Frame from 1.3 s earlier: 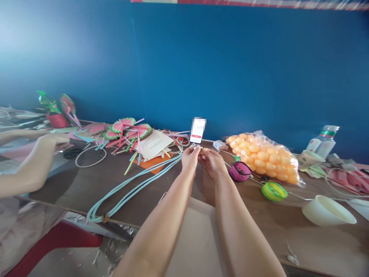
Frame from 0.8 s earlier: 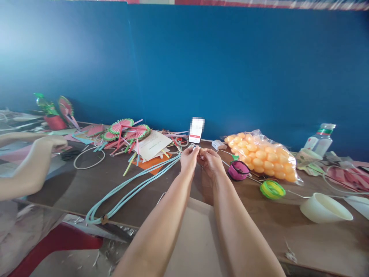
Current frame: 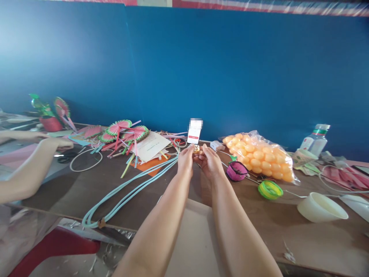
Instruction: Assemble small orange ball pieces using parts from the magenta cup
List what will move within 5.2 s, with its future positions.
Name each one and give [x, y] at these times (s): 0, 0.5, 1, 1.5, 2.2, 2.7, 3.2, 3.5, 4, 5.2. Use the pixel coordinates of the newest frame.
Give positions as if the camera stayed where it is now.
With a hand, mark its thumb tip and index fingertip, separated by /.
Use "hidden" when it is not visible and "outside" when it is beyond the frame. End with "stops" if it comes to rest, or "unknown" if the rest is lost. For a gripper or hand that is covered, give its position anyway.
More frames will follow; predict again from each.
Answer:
right hand: [202, 144]/[201, 148] [193, 152]/[196, 144] [194, 152]/[196, 145] [195, 149]/[196, 143] [198, 149]/[197, 143] [200, 148]/[198, 143] [199, 148]/[199, 143] [200, 149]/[199, 144] stops

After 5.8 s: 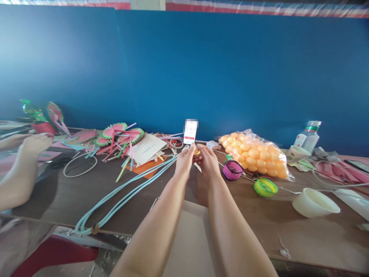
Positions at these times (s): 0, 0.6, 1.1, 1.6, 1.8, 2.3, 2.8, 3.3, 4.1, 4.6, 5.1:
left hand: [195, 143]/[199, 150] [198, 145]/[200, 149] [200, 148]/[201, 149] [196, 144]/[198, 150] [195, 143]/[198, 149] [196, 146]/[197, 150] [191, 143]/[195, 147] [189, 142]/[193, 147] stops
right hand: [198, 145]/[198, 147] [200, 144]/[199, 147] [198, 148]/[199, 148] [201, 145]/[199, 146] [200, 146]/[198, 146] [197, 147]/[197, 147] [193, 147]/[193, 144] [192, 148]/[191, 143] [190, 148]/[191, 143] [190, 149]/[190, 142] [193, 147]/[191, 141]

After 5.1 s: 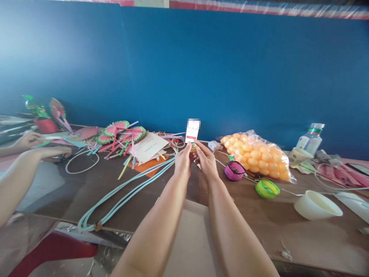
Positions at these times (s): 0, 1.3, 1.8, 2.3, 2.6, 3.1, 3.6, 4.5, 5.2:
left hand: [191, 141]/[195, 146] [192, 141]/[196, 147] [192, 141]/[196, 146] [195, 142]/[198, 147] [196, 143]/[198, 146] [194, 143]/[197, 147] [193, 144]/[196, 148] [187, 149]/[191, 151] [186, 146]/[189, 148]

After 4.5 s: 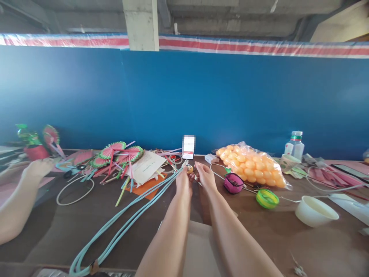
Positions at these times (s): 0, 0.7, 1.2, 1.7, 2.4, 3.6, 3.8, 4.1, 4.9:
right hand: [196, 163]/[194, 163] [195, 158]/[192, 151] [193, 156]/[190, 147] [196, 154]/[192, 146] [198, 155]/[195, 150] [235, 183]/[234, 185] [236, 184]/[235, 186] [234, 183]/[235, 185] [211, 162]/[211, 160]

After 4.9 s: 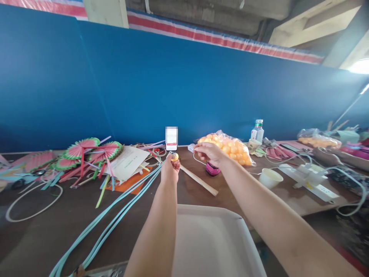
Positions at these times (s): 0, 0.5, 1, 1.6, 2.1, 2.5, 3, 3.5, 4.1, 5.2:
small orange ball piece: [175, 158] [174, 159] [178, 148] [174, 151] [174, 151] [176, 150] [177, 150] stops
left hand: [170, 154]/[173, 156] [171, 154]/[173, 156] [175, 144]/[177, 145] [169, 147]/[172, 147] [171, 145]/[174, 149] [172, 144]/[175, 149] [174, 143]/[175, 148] stops
right hand: [194, 149]/[195, 148] [184, 154]/[185, 151] [186, 147]/[188, 148] [178, 147]/[179, 148] [177, 148]/[179, 149] [178, 147]/[179, 149] stops

